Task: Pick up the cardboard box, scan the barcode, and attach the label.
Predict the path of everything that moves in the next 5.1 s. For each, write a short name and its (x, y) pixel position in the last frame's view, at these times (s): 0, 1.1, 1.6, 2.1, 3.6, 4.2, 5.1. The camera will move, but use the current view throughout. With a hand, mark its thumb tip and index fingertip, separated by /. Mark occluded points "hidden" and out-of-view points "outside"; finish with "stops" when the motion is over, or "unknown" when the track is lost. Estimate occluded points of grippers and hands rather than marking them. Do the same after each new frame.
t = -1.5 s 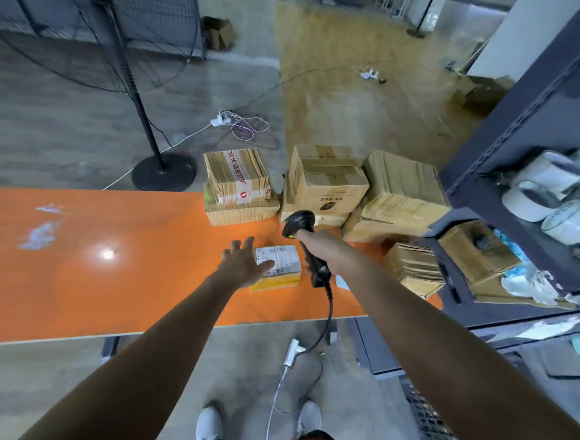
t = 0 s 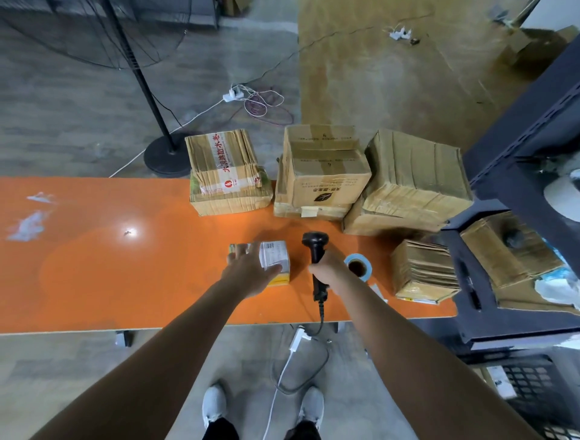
black handheld barcode scanner: (318, 263) (317, 276) stops
blue label roll: (358, 269) (338, 270) (322, 241) (295, 229) (296, 241) (330, 245) (355, 274)
white sticker label: hidden hidden hidden hidden (307, 232) (335, 229) (340, 258)
left hand: (281, 265)/(258, 238) (314, 270)/(289, 244) (320, 244)/(303, 222) (287, 244)/(273, 213) (285, 241)/(291, 233) (319, 224)/(319, 224) (327, 258)/(327, 255)
right hand: (309, 271)/(314, 266) (347, 264)/(352, 249) (336, 252)/(340, 219) (301, 243)/(302, 211) (326, 218)/(316, 219) (344, 250)/(352, 216) (358, 277)/(360, 262)

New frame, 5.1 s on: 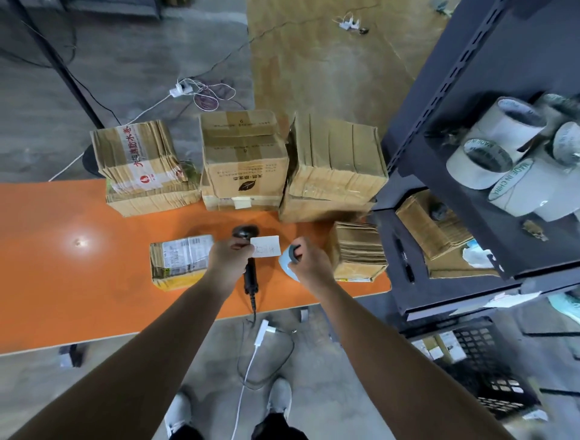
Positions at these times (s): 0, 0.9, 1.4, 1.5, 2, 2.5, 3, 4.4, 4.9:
small cardboard box with yellow tape: (182, 261) (182, 261) (182, 261) (182, 261) (182, 261) (182, 261) (182, 261) (170, 254) (197, 247)
white sticker label: (265, 246) (200, 233) (199, 247) (198, 252) (196, 256) (193, 257) (194, 257) (191, 251) (218, 243)
left hand: (250, 247)/(251, 244) (181, 235)/(184, 232) (186, 254)/(186, 252) (183, 259)/(185, 260) (151, 262)/(168, 249) (167, 268)/(181, 247) (169, 268)/(182, 246) (165, 277)/(155, 243) (192, 272)/(163, 229)
right hand: (289, 264)/(292, 248) (215, 225)/(218, 227) (213, 238)/(214, 241) (213, 241)/(215, 244) (214, 244)/(211, 253) (210, 243)/(212, 250) (207, 247)/(214, 240) (191, 272)/(208, 243) (210, 265)/(236, 215)

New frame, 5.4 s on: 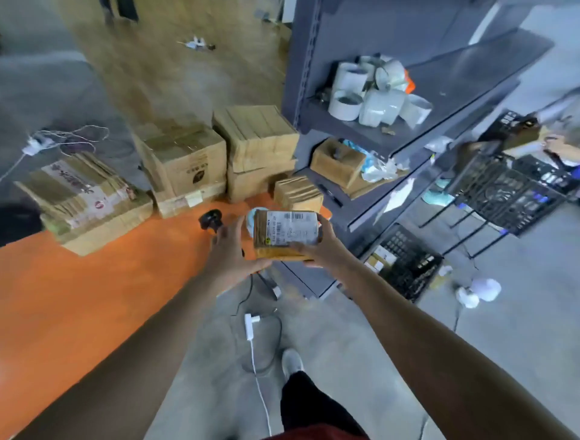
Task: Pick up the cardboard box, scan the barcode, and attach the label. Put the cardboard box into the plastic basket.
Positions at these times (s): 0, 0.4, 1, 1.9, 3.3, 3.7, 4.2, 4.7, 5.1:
small cardboard box with yellow tape: (286, 234) (400, 310) outside outside (404, 275) (391, 279) stops
white sticker label: (297, 233) (422, 321) outside outside (410, 271) (397, 277) (394, 277) (426, 264) hidden
left hand: (271, 261)/(243, 216) (379, 336)/(360, 261) outside outside/(567, 282) (411, 281)/(390, 269) (400, 284)/(381, 273) (401, 284)/(381, 273) (431, 272)/(406, 259) (512, 239)/(481, 228)
right hand: (291, 246)/(310, 218) (405, 331)/(436, 304) outside outside (413, 277)/(403, 264) (399, 283)/(390, 265) (397, 279)/(391, 273) (425, 258)/(418, 250) (503, 224)/(487, 212)

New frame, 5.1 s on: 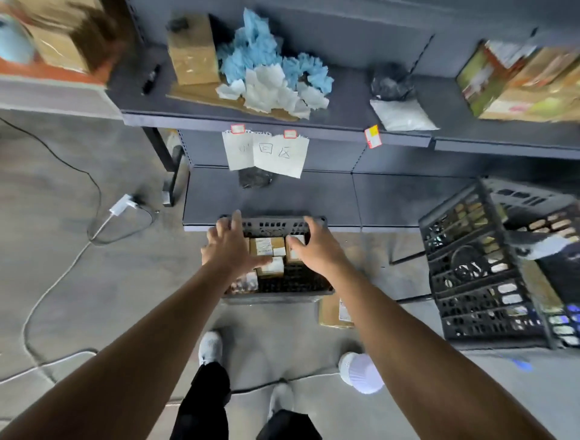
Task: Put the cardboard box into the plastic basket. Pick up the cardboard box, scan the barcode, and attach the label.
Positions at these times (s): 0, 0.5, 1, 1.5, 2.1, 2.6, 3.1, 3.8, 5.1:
small brown cardboard box: (71, 38) (71, 38) (71, 38) (71, 38) (71, 38) (71, 38) (56, 32) outside outside
left hand: (272, 260)/(235, 208) (129, 240)/(22, 144) outside outside outside outside outside outside unknown
right hand: (288, 235)/(307, 215) (152, 201)/(193, 144) outside outside outside outside (3, 9)/(42, 12) outside outside

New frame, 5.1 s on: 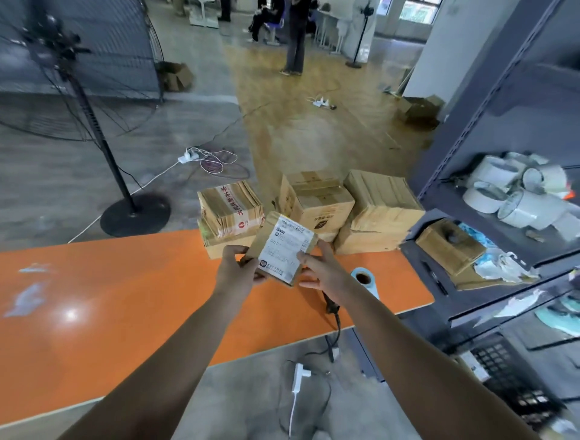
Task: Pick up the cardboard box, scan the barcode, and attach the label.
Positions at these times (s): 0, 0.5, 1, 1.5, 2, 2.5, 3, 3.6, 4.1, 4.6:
black handheld barcode scanner: (330, 302) (330, 302) (330, 302) (323, 281) (328, 276) (315, 256) (315, 260) (335, 263) (329, 279) (332, 288)
small brown cardboard box: (282, 249) (296, 251) (293, 279) (296, 290) (294, 281) (296, 282) (295, 282) (301, 279) (305, 271) (304, 289)
right hand: (294, 256)/(303, 241) (303, 266)/(316, 228) (302, 284)/(303, 265) (320, 276)/(320, 270) (320, 277)/(323, 277) (303, 250)/(309, 260) (303, 253)/(308, 264) (324, 258)/(326, 268) (325, 282)/(326, 282) (347, 280)/(351, 263)

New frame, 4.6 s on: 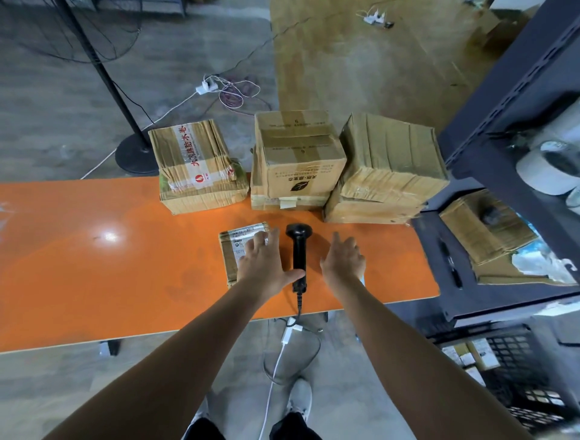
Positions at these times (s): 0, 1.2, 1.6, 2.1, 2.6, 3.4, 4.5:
blue label roll: (359, 274) (264, 241) (252, 240) (260, 245) (286, 255) (348, 261) (343, 267)
white sticker label: hidden hidden hidden (268, 233) (290, 237) (330, 243) (256, 251)
left hand: (303, 270)/(275, 225) (261, 250)/(256, 214) (246, 250)/(246, 210) (255, 250)/(252, 208) (284, 244)/(280, 228) (311, 234)/(317, 236) (238, 243)/(247, 239)
right hand: (325, 258)/(336, 237) (288, 229)/(282, 212) (277, 228)/(276, 213) (285, 226)/(285, 224) (301, 248)/(307, 232) (354, 263)/(352, 238) (268, 234)/(268, 237)

